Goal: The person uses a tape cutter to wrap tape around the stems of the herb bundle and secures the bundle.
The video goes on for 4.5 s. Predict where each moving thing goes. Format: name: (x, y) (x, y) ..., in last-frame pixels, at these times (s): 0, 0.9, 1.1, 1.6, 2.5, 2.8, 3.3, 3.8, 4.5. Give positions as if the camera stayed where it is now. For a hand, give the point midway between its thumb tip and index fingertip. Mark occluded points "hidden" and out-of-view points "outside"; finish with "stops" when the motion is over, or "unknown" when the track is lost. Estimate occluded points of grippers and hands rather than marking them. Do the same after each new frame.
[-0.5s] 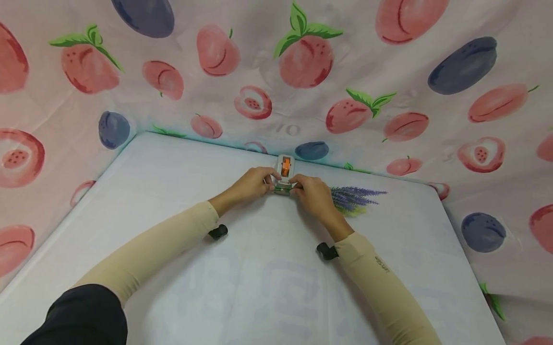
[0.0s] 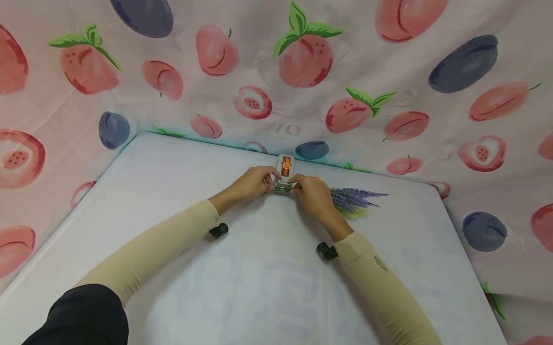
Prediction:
purple lavender herb bundle: (334, 197) (333, 198) (333, 198) (333, 198) (331, 199) (332, 199) (332, 198) (308, 201) (294, 203)
left hand: (278, 183) (278, 184) (277, 184) (278, 184) (277, 186) (277, 186) (274, 187) (258, 191) (245, 199)
right hand: (291, 187) (291, 186) (291, 186) (292, 187) (290, 188) (289, 188) (292, 194) (294, 198) (304, 204)

